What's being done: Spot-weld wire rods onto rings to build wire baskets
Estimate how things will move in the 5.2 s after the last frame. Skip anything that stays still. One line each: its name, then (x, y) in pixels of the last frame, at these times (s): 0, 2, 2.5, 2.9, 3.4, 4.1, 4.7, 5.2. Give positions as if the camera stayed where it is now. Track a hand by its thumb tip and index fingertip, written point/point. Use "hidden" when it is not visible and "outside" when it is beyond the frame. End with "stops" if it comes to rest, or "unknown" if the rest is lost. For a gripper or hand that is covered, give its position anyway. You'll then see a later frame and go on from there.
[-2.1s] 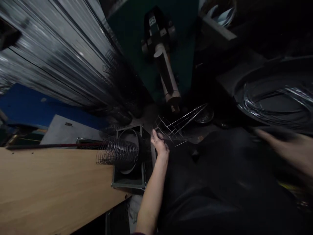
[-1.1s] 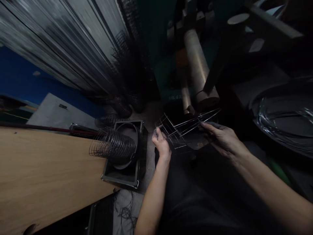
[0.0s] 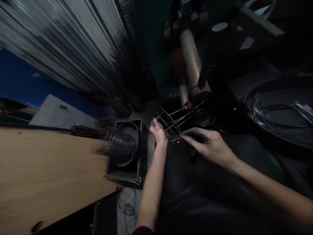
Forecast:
wire basket with arched handles: (172, 123) (177, 129) (173, 129) (172, 131) (172, 128) (173, 131) (168, 134) (172, 130)
left hand: (154, 119)/(160, 121) (160, 128)/(164, 130) (157, 127)/(161, 128) (155, 126)/(159, 128) (154, 124)/(159, 126) (155, 125)/(158, 131) (154, 132)/(159, 132) (154, 125)/(159, 127)
right hand: (182, 135)/(181, 134) (234, 118)/(236, 124) (204, 120)/(205, 120) (198, 119)/(200, 120) (197, 118)/(199, 118) (196, 116)/(198, 116) stops

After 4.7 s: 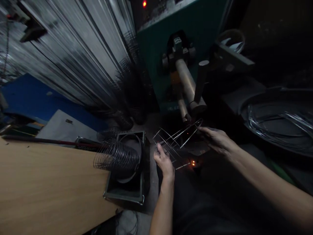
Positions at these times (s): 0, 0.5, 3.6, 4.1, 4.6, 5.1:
round wire basket frame: hidden hidden (155, 149) (206, 164) stops
left hand: (158, 141)/(163, 142) (158, 135)/(162, 137) (119, 154)/(128, 155) (195, 163)/(188, 149) (187, 161)/(179, 146) (305, 136)/(302, 127)
right hand: (196, 128)/(198, 127) (197, 126)/(198, 126) (178, 160)/(180, 126) (244, 156)/(236, 144) (271, 132)/(277, 133) outside

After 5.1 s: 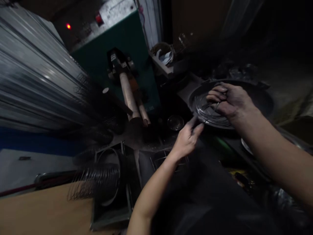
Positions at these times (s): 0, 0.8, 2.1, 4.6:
round wire basket frame: (169, 166) (172, 158) (148, 141) (172, 185)
bent wire rod: (211, 108) (162, 142) (143, 134) hidden
left hand: (201, 126)/(202, 119) (167, 169)/(154, 148) (150, 141)/(134, 131) (210, 111)/(214, 116)
right hand: (214, 83)/(220, 88) (157, 138)/(159, 139) (139, 121)/(145, 119) (214, 88)/(212, 95)

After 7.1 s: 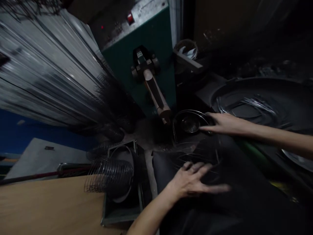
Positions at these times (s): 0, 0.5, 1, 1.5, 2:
round wire basket frame: (197, 167) (197, 167) (197, 167) (197, 167) (209, 180)
pair of arched wire rods: (192, 112) (196, 138) (199, 139) (192, 133) (200, 136)
left hand: (206, 185)/(220, 182) (203, 152)/(209, 149) (190, 144)/(194, 144) (199, 144)/(196, 151) (207, 193)/(196, 170)
right hand: (200, 127)/(202, 121) (184, 128)/(179, 127) (186, 127)/(179, 119) (197, 161)/(193, 161) (197, 154)/(198, 156)

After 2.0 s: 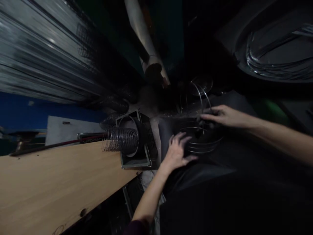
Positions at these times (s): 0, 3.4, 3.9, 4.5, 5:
round wire basket frame: (202, 139) (162, 100) (165, 98) (174, 108) (200, 168)
pair of arched wire rods: (202, 95) hidden (178, 70) (189, 89) (185, 106)
left hand: (198, 149)/(191, 131) (158, 98)/(140, 91) (162, 109)/(149, 89) (173, 106)/(181, 109) (173, 113)/(176, 107)
right hand: (194, 116)/(195, 118) (153, 66)/(160, 68) (168, 51)/(173, 55) (215, 100)/(202, 93) (204, 108)/(196, 100)

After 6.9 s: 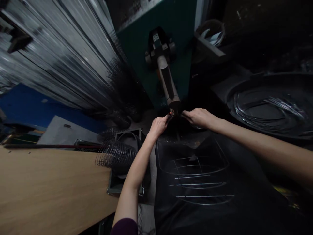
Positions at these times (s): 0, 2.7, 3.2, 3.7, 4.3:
round wire basket frame: (198, 181) (178, 137) (168, 132) (165, 134) (164, 136)
pair of arched wire rods: (178, 116) (195, 113) (189, 116) (183, 117) (180, 119)
left hand: (170, 119)/(170, 119) (157, 130)/(161, 135) (154, 130)/(153, 130) (151, 132)/(151, 133) (149, 131)/(149, 132)

